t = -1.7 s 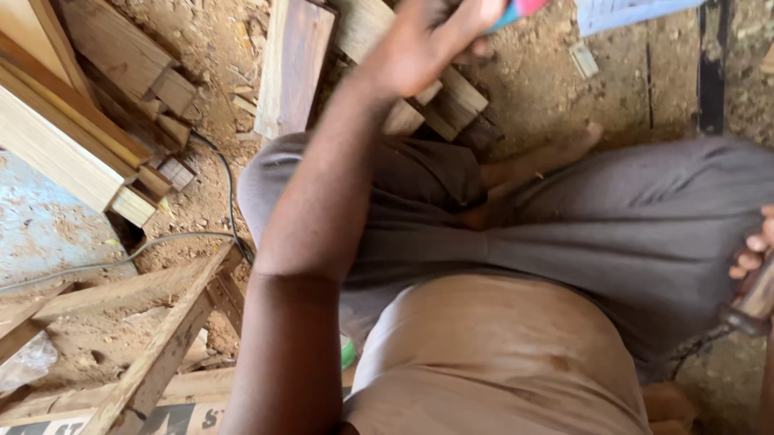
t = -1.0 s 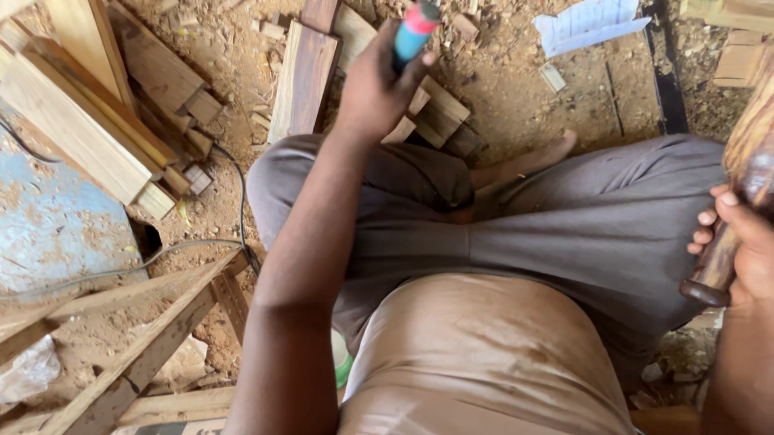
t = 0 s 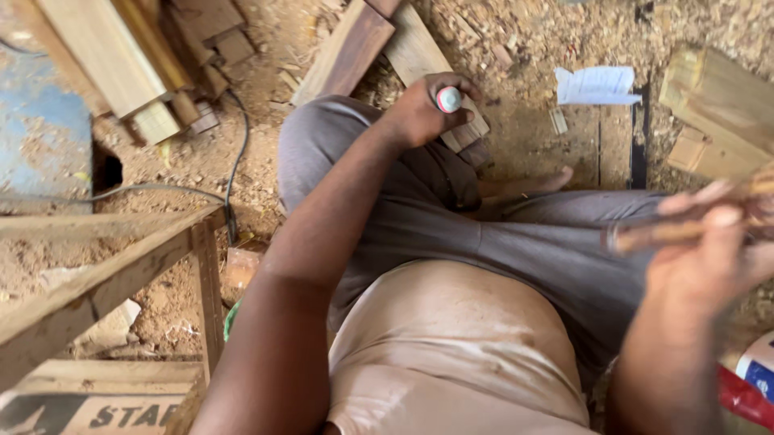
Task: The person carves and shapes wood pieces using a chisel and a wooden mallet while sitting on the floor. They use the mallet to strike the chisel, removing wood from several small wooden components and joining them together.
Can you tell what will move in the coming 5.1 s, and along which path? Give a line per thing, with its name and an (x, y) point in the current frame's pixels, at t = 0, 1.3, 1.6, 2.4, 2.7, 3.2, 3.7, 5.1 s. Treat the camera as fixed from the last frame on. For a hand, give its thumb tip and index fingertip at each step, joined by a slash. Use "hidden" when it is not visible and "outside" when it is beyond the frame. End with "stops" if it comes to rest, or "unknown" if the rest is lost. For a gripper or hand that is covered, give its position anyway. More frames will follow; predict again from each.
chisel with blue and red handle: (447, 101) (421, 84) (426, 85) (427, 66) (509, 33) (463, 95) (419, 100) (515, 69)
wooden mallet: (714, 217) (500, 120) (624, 132) (641, 192) (669, 202) (656, 199) (657, 192) (631, 221)
left hand: (471, 118)/(475, 98) (448, 88)/(448, 71) (450, 96)/(456, 75) (457, 74)/(456, 52) (531, 48)/(519, 24) (480, 105)/(486, 88) (440, 102)/(446, 93) (520, 77)/(525, 75)
right hand: (685, 218)/(718, 197) (510, 174)/(537, 111) (566, 198)/(600, 159) (634, 243)/(649, 226) (646, 242)/(666, 241) (644, 238)/(654, 233) (645, 231)/(653, 221) (612, 257)/(618, 249)

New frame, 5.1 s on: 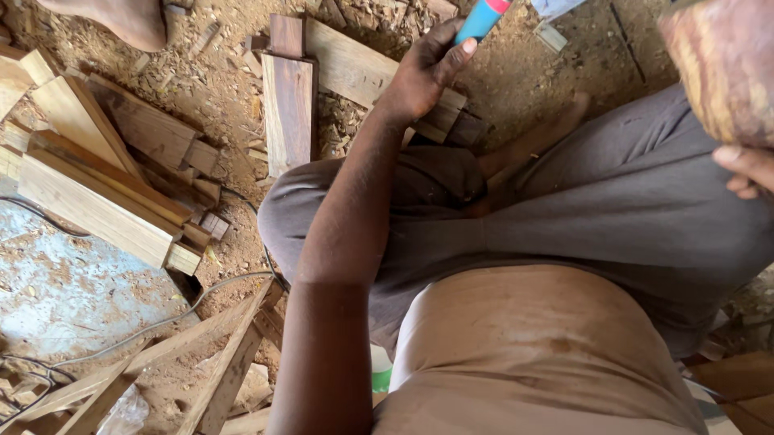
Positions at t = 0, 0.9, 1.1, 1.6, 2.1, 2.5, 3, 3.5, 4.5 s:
chisel with blue and red handle: (466, 39) (410, 71) (412, 69) (428, 32) (461, 31) (453, 26) (465, 28) (355, 123) (368, 133)
wooden mallet: (732, 91) (577, 105) (573, 107) (565, 105) (669, 84) (590, 82) (560, 104) (552, 103) (545, 106)
left hand: (473, 50)/(483, 31) (427, 28)/(440, 21) (415, 15)/(437, 30) (439, 33)/(448, 29) (471, 39)/(480, 18) (475, 38)/outside (474, 31)/(471, 13) (407, 107)/(377, 96) (425, 125)/(394, 111)
right hand: (717, 152)/(726, 131) (572, 136)/(556, 138) (563, 133)/(551, 134) (555, 137)/(558, 141) (613, 99)/(638, 83) (588, 123)/(572, 118) (559, 132)/(558, 137) (543, 129)/(546, 140) (537, 126)/(542, 146)

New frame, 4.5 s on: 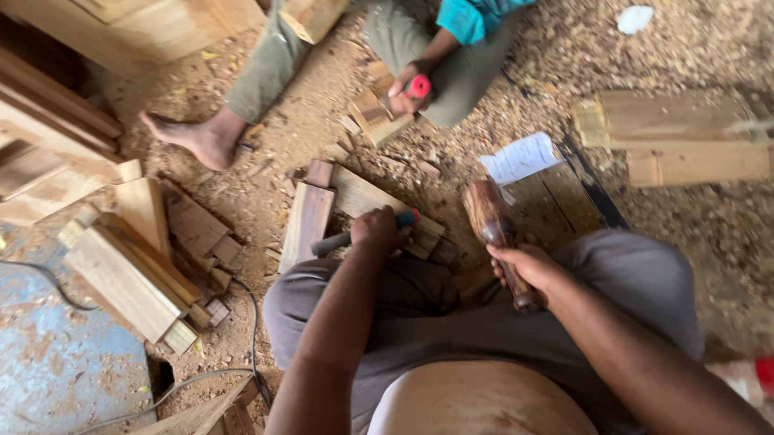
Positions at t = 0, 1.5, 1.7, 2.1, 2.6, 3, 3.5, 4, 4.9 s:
chisel with blue and red handle: (366, 232) (355, 199) (365, 202) (375, 206) (381, 211) (382, 209) (352, 184) (394, 218) (406, 216)
wooden mallet: (497, 236) (509, 234) (506, 236) (496, 223) (416, 228) (566, 247) (473, 196) (569, 247) (597, 268)
left hand: (410, 234)/(389, 221) (387, 192)/(365, 196) (397, 197)/(374, 198) (407, 210)/(394, 202) (412, 221)/(406, 200) (405, 217)/(404, 201) (378, 177)/(372, 164) (419, 235)/(417, 212) (428, 230)/(428, 213)
right hand: (491, 248)/(495, 264) (509, 238)/(504, 250) (494, 239)/(497, 246) (484, 252)/(505, 225) (440, 262)/(444, 197) (469, 262)/(482, 217) (459, 249)/(469, 224) (489, 268)/(497, 227) (528, 274)/(540, 245)

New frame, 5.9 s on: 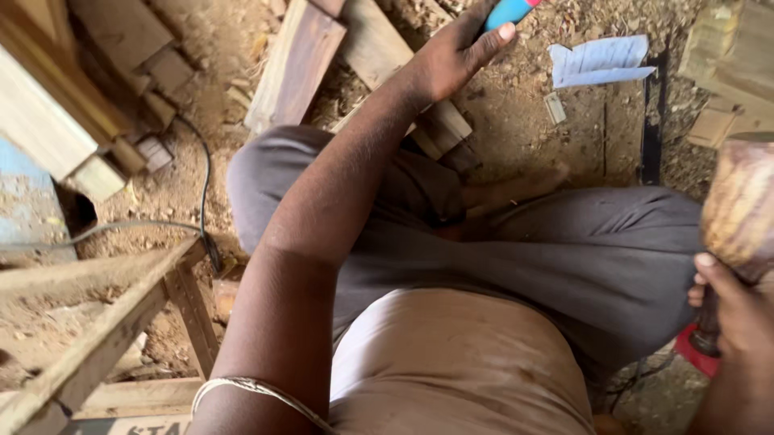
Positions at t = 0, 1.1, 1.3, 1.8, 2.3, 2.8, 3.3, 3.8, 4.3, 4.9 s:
chisel with blue and red handle: (496, 24) (508, 46) (502, 48) (454, 41) (414, 73) (434, 103) (426, 114) (440, 126) (335, 26) (416, 107)
wooden mallet: (735, 230) (709, 127) (604, 108) (523, 163) (521, 156) (611, 164) (504, 159) (769, 242) (769, 175) (739, 222)
left hand: (503, 42)/outside (510, 55)/(519, 40) (518, 52)/(516, 39) outside/(478, 13) (457, 94)/(436, 89) (476, 118)/(450, 103) (460, 147)/(461, 123) (457, 146)/(463, 127) (365, 15)/(360, 6) (457, 116)/(449, 88)
right hand: (704, 268)/(713, 271) (634, 149)/(656, 135) (565, 178)/(585, 175) (515, 187)/(514, 198) (505, 167)/(505, 168) (587, 188)/(579, 182) (514, 215)/(573, 136) (568, 210)/(616, 185) (686, 251)/(706, 245) (681, 254)/(716, 246)

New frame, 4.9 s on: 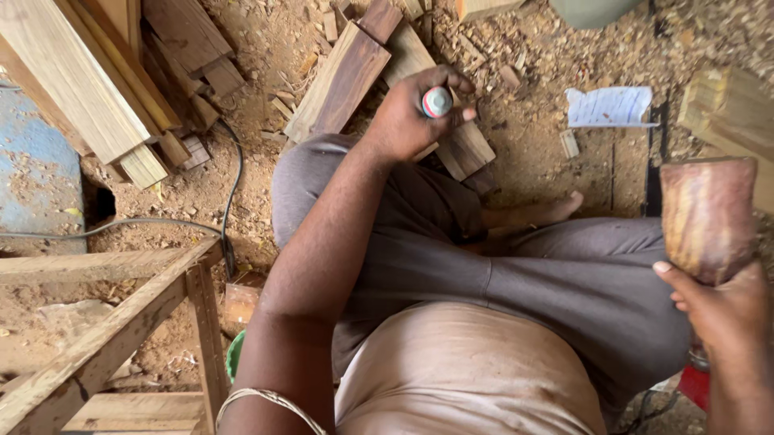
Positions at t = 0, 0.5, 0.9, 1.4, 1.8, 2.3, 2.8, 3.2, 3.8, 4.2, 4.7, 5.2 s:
chisel with blue and red handle: (435, 104) (406, 92) (406, 85) (445, 102) (457, 138) (401, 56) (523, 55) (517, 53) (517, 58) (519, 45) (472, 30) (416, 114)
wooden mallet: (708, 236) (486, 120) (495, 140) (606, 188) (713, 241) (586, 180) (714, 267) (711, 268) (672, 101) (605, 129) (557, 185) (556, 183)
left hand: (471, 114)/(466, 90) (443, 118)/(450, 90) (433, 85)/(432, 71) (472, 120)/(464, 97) (480, 165)/(484, 135) (438, 66)/(428, 62) (531, 71)/(518, 62) (519, 64)/(516, 52) (519, 66)/(511, 78) (509, 44)/(505, 68) (513, 41)/(495, 11) (451, 115)/(443, 99)
right hand: (659, 264)/(688, 258) (501, 178)/(540, 101) (508, 201)/(544, 138) (574, 221)/(586, 207) (684, 229)/(696, 206) (587, 245)/(619, 206) (688, 288)/(691, 301) (690, 289)/(692, 306) (618, 151)/(641, 128) (582, 172)/(589, 160) (548, 193)/(543, 196) (541, 187)/(539, 193)

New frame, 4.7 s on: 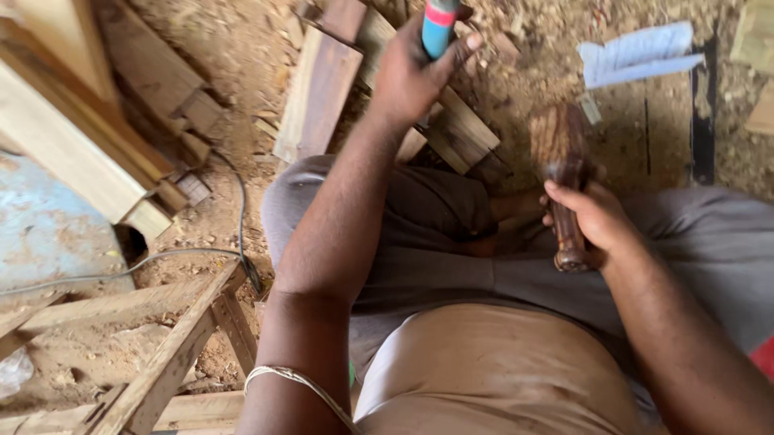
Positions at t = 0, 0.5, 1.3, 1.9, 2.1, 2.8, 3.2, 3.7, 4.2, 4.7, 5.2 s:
chisel with blue and red handle: (435, 36) (403, 117) (467, 141) (473, 176) (463, 165) (438, 143) (410, 130) (378, 116) (350, 104) (298, 60) (306, 62)
wooden mallet: (561, 175) (559, 175) (563, 174) (741, 223) (771, 318) (726, 257) (522, 213) (707, 258) (717, 303) (504, 230) (426, 312)
left hand: (480, 44)/(459, 8) (440, 112)/(429, 96) (507, 166)/(483, 149) (488, 194)/(492, 178) (481, 190)/(489, 175) (478, 159)/(479, 140) (489, 179)/(499, 156) (420, 103)/(415, 80) (382, 100)/(381, 99) (261, 54)/(276, 58) (262, 54)/(271, 60)
right hand: (551, 187)/(548, 188) (542, 183)/(542, 185) (547, 190)/(549, 184) (643, 275)/(680, 250) (628, 265)/(680, 234) (633, 311)/(664, 300) (571, 254)/(599, 217) (647, 310)/(680, 262) (740, 331)/(748, 315) (501, 299)/(514, 247) (456, 351)/(442, 283)

